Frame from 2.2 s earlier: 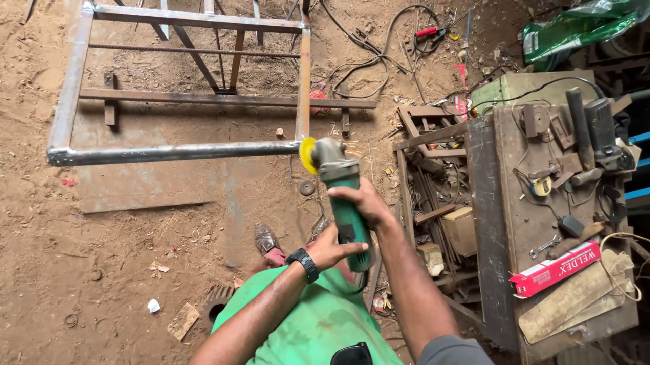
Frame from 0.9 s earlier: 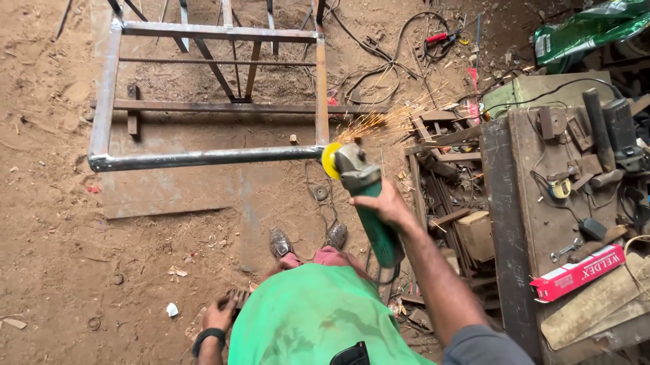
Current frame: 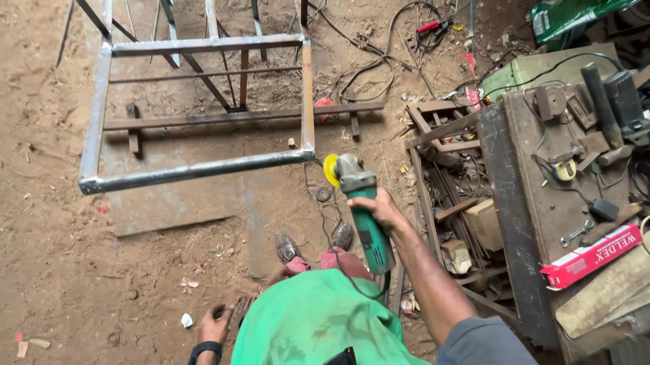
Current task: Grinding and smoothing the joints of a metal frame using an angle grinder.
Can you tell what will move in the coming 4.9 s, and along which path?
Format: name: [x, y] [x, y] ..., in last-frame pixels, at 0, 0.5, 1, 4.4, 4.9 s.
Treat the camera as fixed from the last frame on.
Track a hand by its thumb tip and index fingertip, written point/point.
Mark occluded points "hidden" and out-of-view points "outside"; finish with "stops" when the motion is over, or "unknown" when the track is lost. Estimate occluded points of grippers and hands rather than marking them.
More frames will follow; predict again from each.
green angle grinder: [365, 213] [412, 190] [498, 208] hidden hidden
left hand: [231, 307]/[222, 306] [374, 252]/[375, 224] [450, 261]/[455, 228] [293, 166]/[292, 148] [283, 169]/[284, 148]
right hand: [352, 204]/[355, 196] [417, 177]/[408, 172] [523, 193]/[496, 181] unknown

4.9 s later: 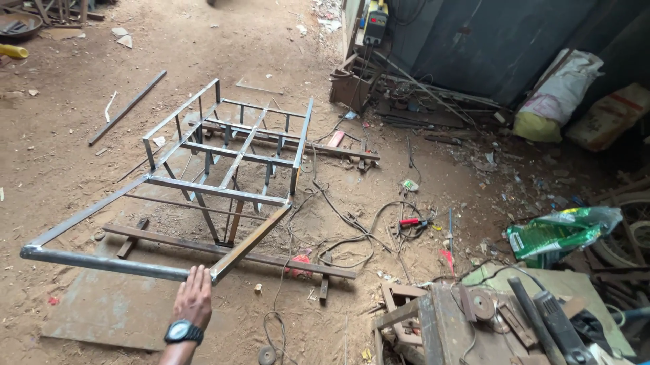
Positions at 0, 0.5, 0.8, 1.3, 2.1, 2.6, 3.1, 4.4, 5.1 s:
welded metal frame: [218, 191] [218, 191] [218, 191] [209, 177] [224, 186] [225, 184] [223, 183] [220, 179] [209, 176]
left hand: [195, 285]/[205, 266] [120, 272]/[92, 254] [81, 263]/[53, 243] [81, 237]/[81, 244] [106, 260]/[120, 267] [75, 283]/[89, 281] [64, 273]/[74, 274] [72, 270]/[86, 274] [102, 273]/[59, 272]

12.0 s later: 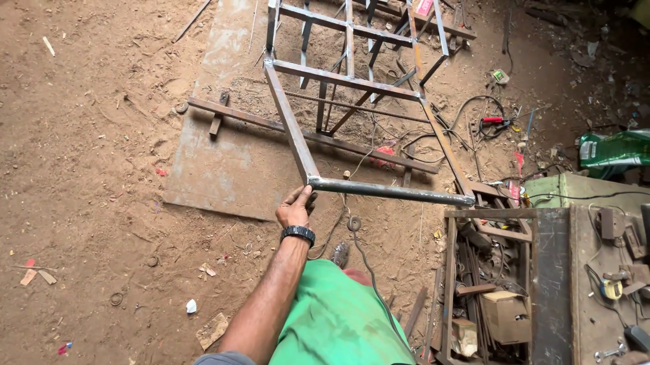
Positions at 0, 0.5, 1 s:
left hand: [308, 189]/[304, 187] [309, 192]/[301, 188] [351, 219]/[348, 218]

